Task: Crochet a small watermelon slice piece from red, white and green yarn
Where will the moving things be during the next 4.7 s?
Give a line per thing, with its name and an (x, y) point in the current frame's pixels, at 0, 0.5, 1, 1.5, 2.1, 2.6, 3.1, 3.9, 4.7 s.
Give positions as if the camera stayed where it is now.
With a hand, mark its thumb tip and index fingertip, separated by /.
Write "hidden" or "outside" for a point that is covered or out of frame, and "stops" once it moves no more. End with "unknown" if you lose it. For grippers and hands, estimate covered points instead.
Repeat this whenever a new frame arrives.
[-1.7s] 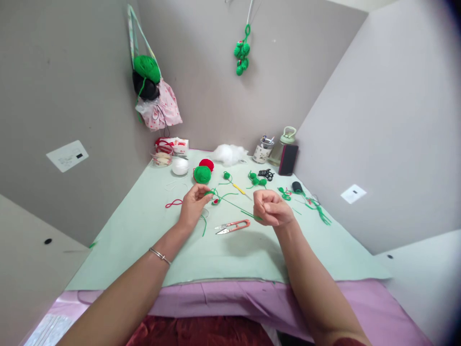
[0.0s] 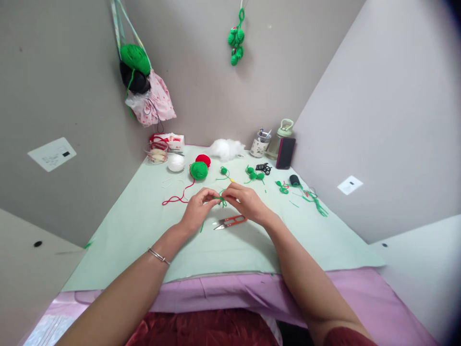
right hand: (225, 196)/(221, 200) (225, 192)/(223, 196) (221, 196)/(220, 196) (223, 195)/(223, 197) (237, 184)/(231, 179) (233, 187)/(227, 192) (232, 189)/(227, 194) (222, 197)/(217, 198) (266, 162)/(263, 172)

